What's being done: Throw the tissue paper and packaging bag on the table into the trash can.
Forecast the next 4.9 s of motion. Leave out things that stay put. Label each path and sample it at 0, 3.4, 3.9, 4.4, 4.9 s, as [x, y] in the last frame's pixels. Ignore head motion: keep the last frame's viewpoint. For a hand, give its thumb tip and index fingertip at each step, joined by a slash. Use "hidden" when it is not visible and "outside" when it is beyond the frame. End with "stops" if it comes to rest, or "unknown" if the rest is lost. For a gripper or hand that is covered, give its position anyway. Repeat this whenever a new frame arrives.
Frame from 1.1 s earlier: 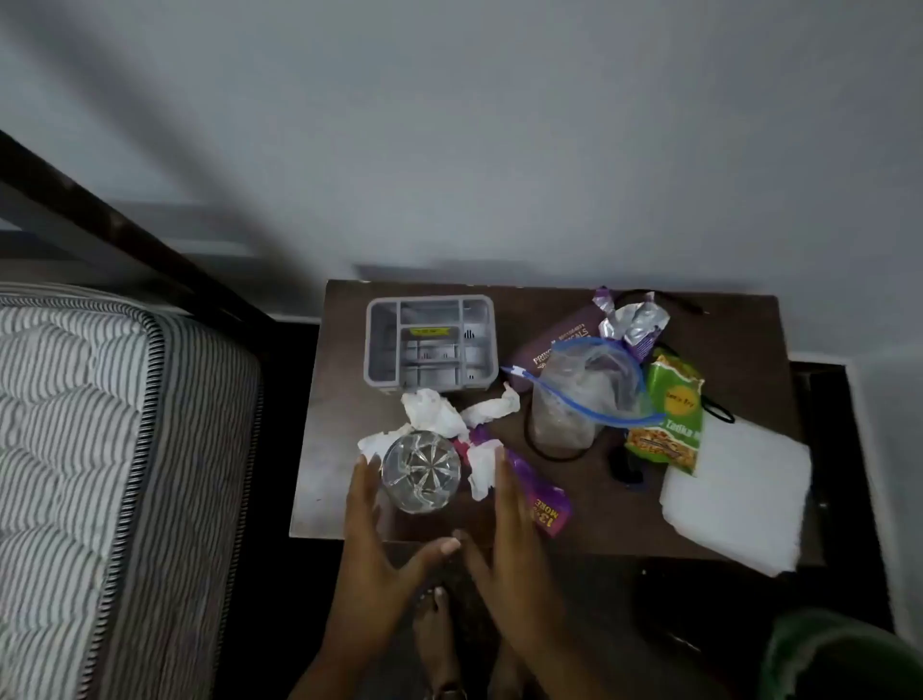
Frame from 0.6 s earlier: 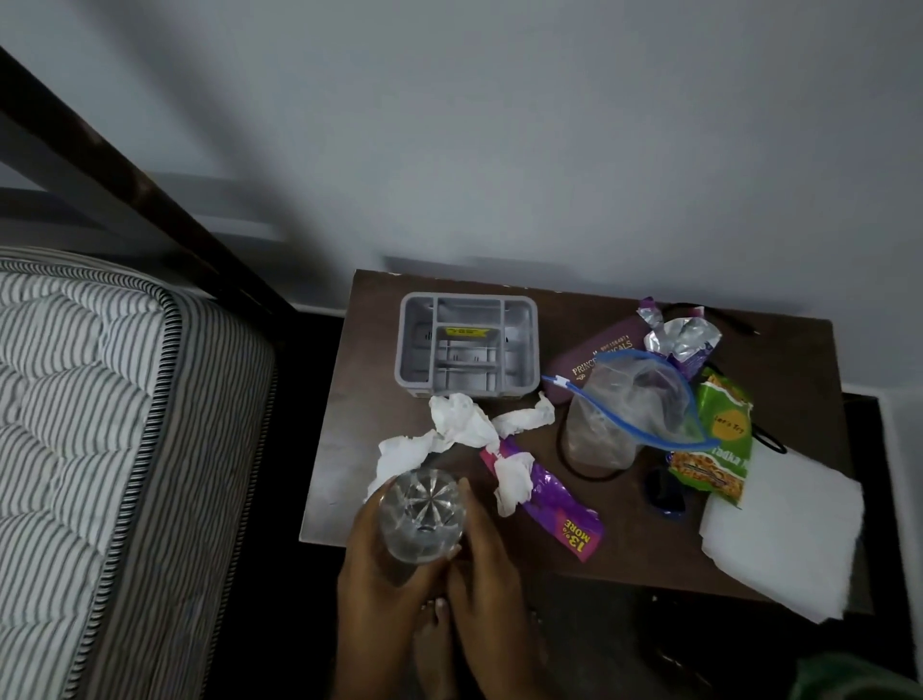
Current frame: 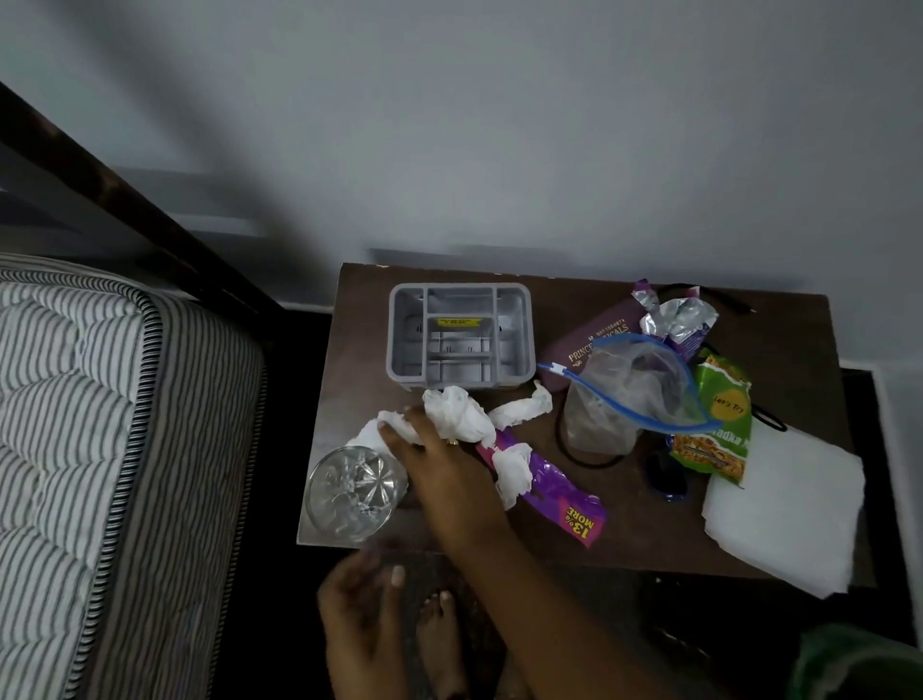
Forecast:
twisted white tissue: [522, 408] [522, 408] [522, 408] [496, 424] [899, 667]
left hand: [414, 569]/[387, 546] [574, 534]/[544, 502] unknown
right hand: [423, 484]/[392, 425] [645, 547]/[619, 525] [519, 485]/[490, 457] [523, 429]/[509, 406] [854, 680]/[877, 656]

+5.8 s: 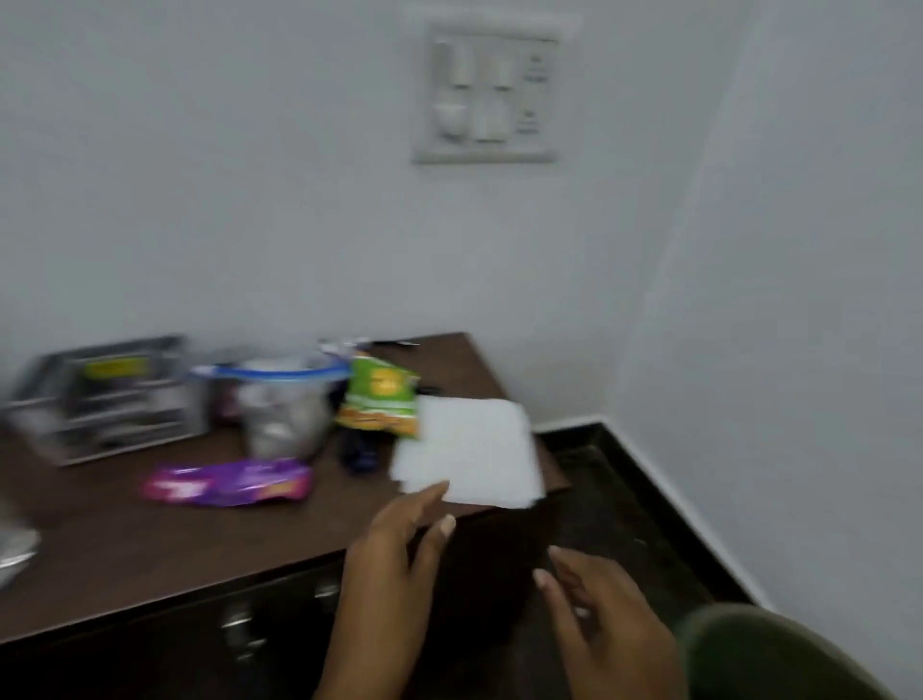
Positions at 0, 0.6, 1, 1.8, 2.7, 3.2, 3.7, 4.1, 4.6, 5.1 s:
purple and pink wrapper: [231, 482] [234, 477] [324, 539] hidden hidden hidden hidden hidden hidden hidden
clear bag with blue zip: [281, 404] [281, 404] [281, 404] [281, 404] [469, 432] outside hidden hidden hidden hidden
green snack packet: [379, 395] [379, 395] [379, 395] [379, 395] [379, 395] [379, 395] [379, 395] [390, 382] [746, 637] outside
left hand: [449, 520]/[454, 482] [188, 462]/[170, 445] [282, 491]/[272, 472] [443, 499]/[443, 484] [486, 433]/[479, 405] [812, 695]/[720, 637] [351, 385]/[336, 390] [362, 400]/[359, 386] [713, 675]/[727, 653] [666, 638]/[652, 575]
right hand: [533, 574]/[533, 555] [248, 485]/[255, 457] [388, 578]/[393, 554] [624, 593]/[622, 573] [493, 498]/[485, 409] outside [421, 408]/[431, 397] [414, 405]/[420, 386] outside/[779, 668] outside/[779, 676]

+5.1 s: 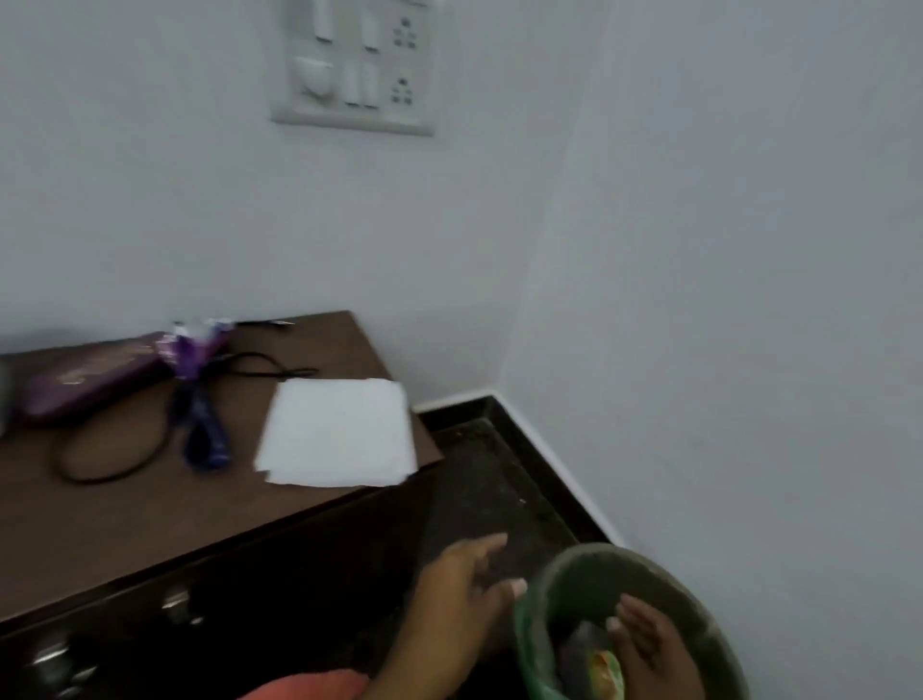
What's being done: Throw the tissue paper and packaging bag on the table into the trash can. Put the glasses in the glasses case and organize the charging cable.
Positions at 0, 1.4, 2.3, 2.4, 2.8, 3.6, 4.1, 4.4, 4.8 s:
purple and silver foil wrapper: [192, 346] [449, 524] hidden hidden hidden hidden hidden hidden hidden
maroon glasses case: [94, 378] [94, 378] [94, 378] [94, 378] [94, 378] [126, 358] [30, 504] [3, 557] outside
blue sunglasses: [199, 426] [199, 426] [199, 426] [199, 426] [185, 422] [182, 393] [168, 420] stops
left hand: [517, 584]/[509, 531] [432, 543]/[447, 509] unknown
right hand: [601, 633]/[609, 598] [425, 549]/[448, 502] unknown

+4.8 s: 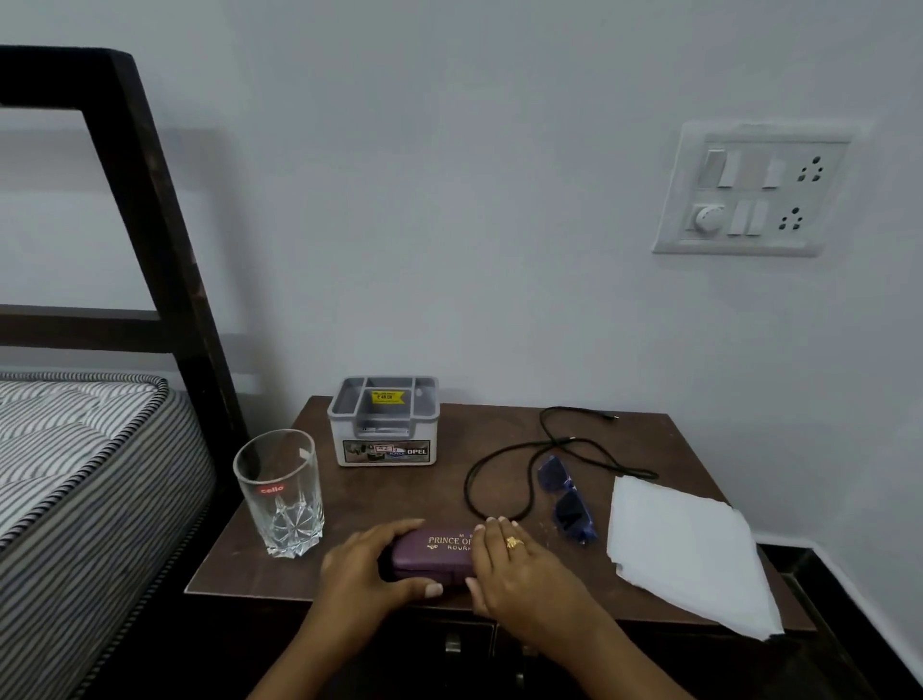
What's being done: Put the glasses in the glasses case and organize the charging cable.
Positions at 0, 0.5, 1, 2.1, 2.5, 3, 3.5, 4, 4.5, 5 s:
maroon glasses case: [450, 553] [445, 546] [436, 526] [441, 516] [441, 516] [441, 516] [449, 520] [454, 522] [455, 529] [453, 537]
blue sunglasses: [567, 499] [567, 499] [567, 499] [576, 473] [445, 511] [441, 533] [446, 539] [452, 538] [452, 538] hidden
left hand: [442, 600]/[436, 522] [414, 594]/[369, 475] [409, 583]/[387, 503] [547, 404]/[547, 431] [385, 465]/[412, 483] [399, 524]/[408, 515] [420, 570]/[416, 513] [419, 581]/[385, 465] [414, 573]/[405, 480] [408, 566]/[414, 512]
right hand: [472, 577]/[483, 546] [498, 508]/[486, 510] [500, 471]/[506, 441] [574, 501]/[596, 460] [476, 542]/[471, 493] [483, 543]/[474, 496] [489, 538]/[477, 500] [510, 511]/[521, 466] [492, 593]/[499, 488] [495, 571]/[483, 517]

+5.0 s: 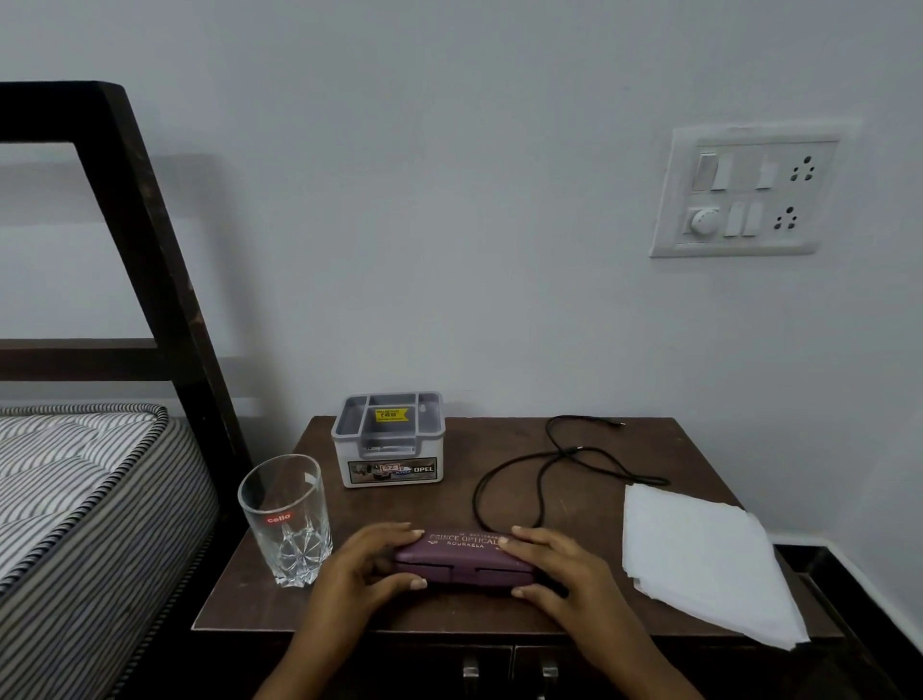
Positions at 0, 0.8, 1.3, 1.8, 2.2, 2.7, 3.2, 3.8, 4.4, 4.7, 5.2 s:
maroon glasses case: [466, 559] [468, 557] [544, 444] [505, 413] stops
black charging cable: [562, 453] [562, 453] [562, 453] [562, 453] [562, 453] [579, 414] [578, 373] [669, 415] [557, 407] [460, 412] [509, 431]
left hand: [420, 590]/[424, 534] [440, 603]/[430, 516] [510, 461]/[496, 417] [462, 417]/[456, 392] [473, 406]/[467, 389] [518, 506]/[508, 490] [494, 442]/[525, 444] [461, 477]/[490, 477] [475, 455]/[516, 518] [381, 429]/[418, 461] [438, 431]/[478, 468]
right hand: [510, 591]/[496, 536] [510, 594]/[497, 553] [577, 467]/[563, 418] [526, 438]/[512, 406] [535, 427]/[543, 404] [589, 401]/[594, 412] [615, 379]/[611, 379] [793, 414]/[790, 413] [649, 396]/[644, 395] [599, 352]/[601, 342] [610, 426]/[609, 413]

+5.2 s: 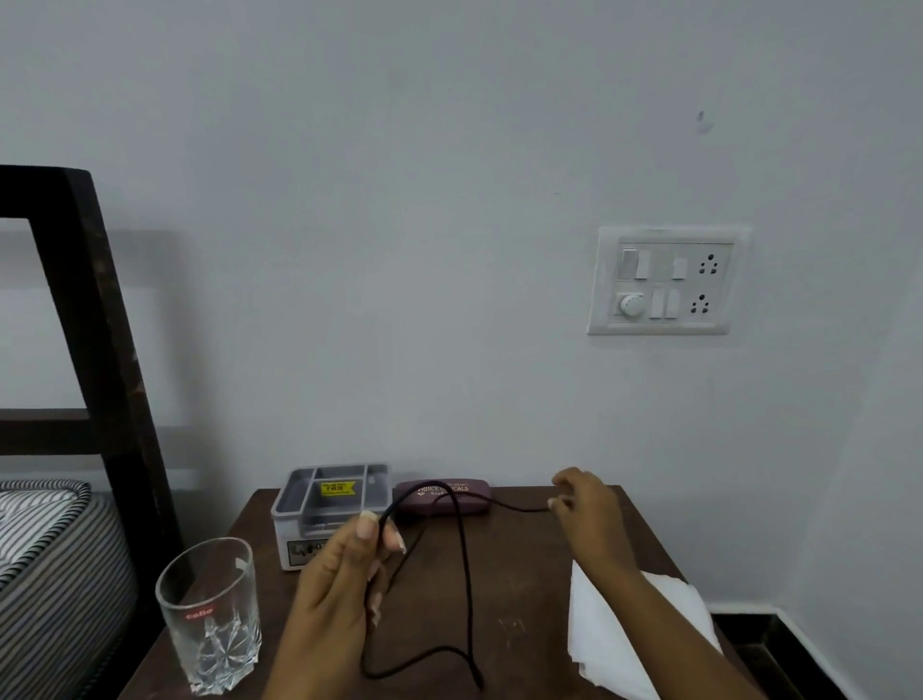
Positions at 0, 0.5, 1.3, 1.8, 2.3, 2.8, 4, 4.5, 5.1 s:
black charging cable: [454, 505] [493, 542] [473, 505] [495, 522] [461, 516] [472, 514] [486, 513] [502, 514] [490, 514]
left hand: [370, 515]/[408, 553] [473, 507]/[497, 561] [433, 480]/[444, 458] [482, 524]/[484, 521] [479, 512]/[468, 512] [493, 515]/[479, 519] [510, 537]/[489, 522] [457, 534]/[468, 519] [493, 532]/[490, 499]
right hand: [554, 498]/[552, 484] [501, 508]/[485, 472] [469, 509]/[456, 507] [511, 503]/[512, 503] [463, 523]/[481, 480] [499, 513]/[502, 490] [517, 509]/[499, 508] [544, 507]/[530, 506] [512, 514]/[493, 495]

